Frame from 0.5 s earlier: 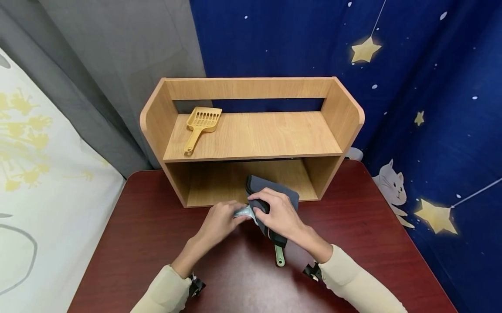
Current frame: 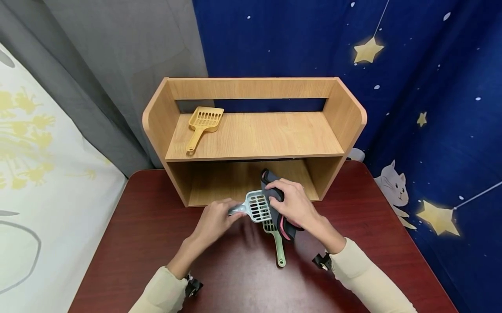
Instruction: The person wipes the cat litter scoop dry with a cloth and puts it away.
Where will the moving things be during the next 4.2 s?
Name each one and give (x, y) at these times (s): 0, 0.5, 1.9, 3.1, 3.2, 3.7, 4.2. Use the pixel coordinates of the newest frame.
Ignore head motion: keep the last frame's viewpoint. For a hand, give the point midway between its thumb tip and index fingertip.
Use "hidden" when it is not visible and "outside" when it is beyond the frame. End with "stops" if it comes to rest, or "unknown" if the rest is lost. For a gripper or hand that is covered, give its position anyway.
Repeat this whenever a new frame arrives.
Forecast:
light blue litter scoop: (253, 207) (245, 207) (242, 196) (242, 191) (242, 191) stops
dark gray cloth with pink lining: (278, 205) (269, 206) (275, 208) (271, 197) (266, 200) (249, 212) (274, 195)
left hand: (240, 210) (240, 209) (226, 202) (228, 199) (227, 198) (228, 197) (222, 198)
right hand: (263, 195) (245, 197) (272, 195) (267, 191) (262, 195) (243, 208) (273, 187)

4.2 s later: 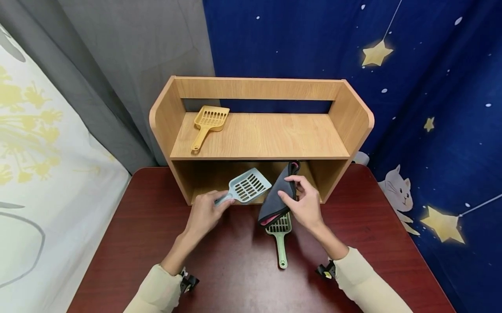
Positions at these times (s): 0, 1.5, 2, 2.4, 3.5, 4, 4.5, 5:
light blue litter scoop: (243, 189) (211, 180) stops
dark gray cloth with pink lining: (278, 197) (304, 200) (307, 200) (310, 201) (313, 200) (312, 203) (312, 206) (315, 206)
left hand: (226, 197) (205, 193) (206, 193) (214, 191) (271, 227) (273, 228) (264, 229) (261, 231)
right hand: (277, 188) (303, 191) (306, 191) (309, 191) (311, 191) (310, 194) stops

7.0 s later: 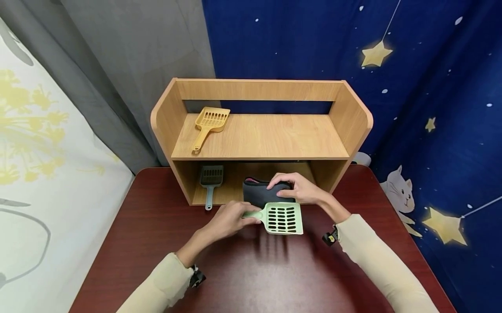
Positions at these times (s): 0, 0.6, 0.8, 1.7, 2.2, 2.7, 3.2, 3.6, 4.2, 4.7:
green litter scoop: (275, 217) (267, 216) (265, 215) (269, 218) (263, 213) (263, 205) (270, 200) (262, 202) stops
dark gray cloth with pink lining: (268, 194) (286, 196) (289, 196) (279, 196) (294, 199) (296, 204) (271, 219) (284, 214) (282, 213) (281, 217)
left hand: (258, 219) (248, 217) (247, 216) (252, 219) (244, 215) (245, 210) (252, 206) (245, 209) stops
right hand: (269, 192) (286, 195) (288, 193) (277, 195) (290, 189) (293, 185) (277, 190) (285, 187) stops

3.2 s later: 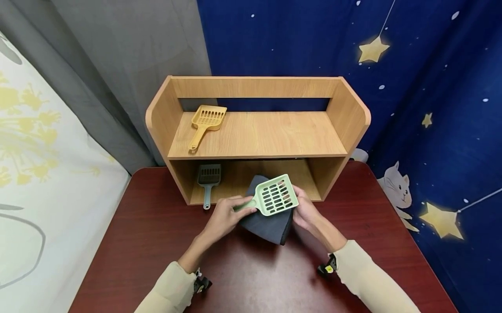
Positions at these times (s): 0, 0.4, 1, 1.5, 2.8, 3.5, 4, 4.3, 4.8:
green litter scoop: (268, 198) (261, 201) (265, 199) (264, 200) (261, 207) (258, 205) (259, 202) (256, 205) (260, 203)
dark gray cloth with pink lining: (270, 217) (283, 213) (280, 211) (279, 216) (285, 202) (277, 202) (284, 200) (275, 203) (284, 202)
right hand: (276, 189) (283, 186) (281, 184) (281, 187) (273, 192) (261, 195) (272, 190) (255, 194) (270, 193)

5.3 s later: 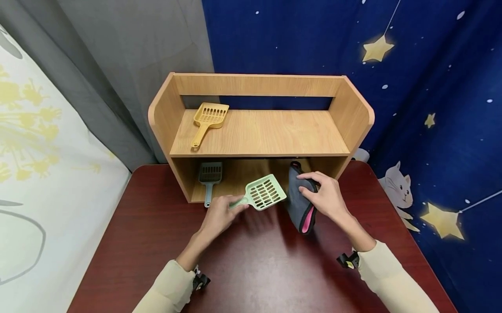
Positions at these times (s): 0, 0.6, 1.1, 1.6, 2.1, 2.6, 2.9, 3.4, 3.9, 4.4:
green litter scoop: (258, 195) (256, 189) (261, 186) (258, 189) (263, 184) (259, 189) (256, 186) (248, 181) (245, 178) hidden
dark gray cloth with pink lining: (301, 198) (291, 201) (264, 214) (289, 196) (273, 209) (289, 198) (302, 200) (321, 207) (310, 215) hidden
left hand: (242, 203) (241, 197) (247, 195) (244, 198) (249, 194) (244, 198) (240, 196) stops
right hand: (294, 184) (289, 188) (260, 209) (286, 188) (265, 205) (285, 192) (298, 194) (314, 203) (300, 219) unknown

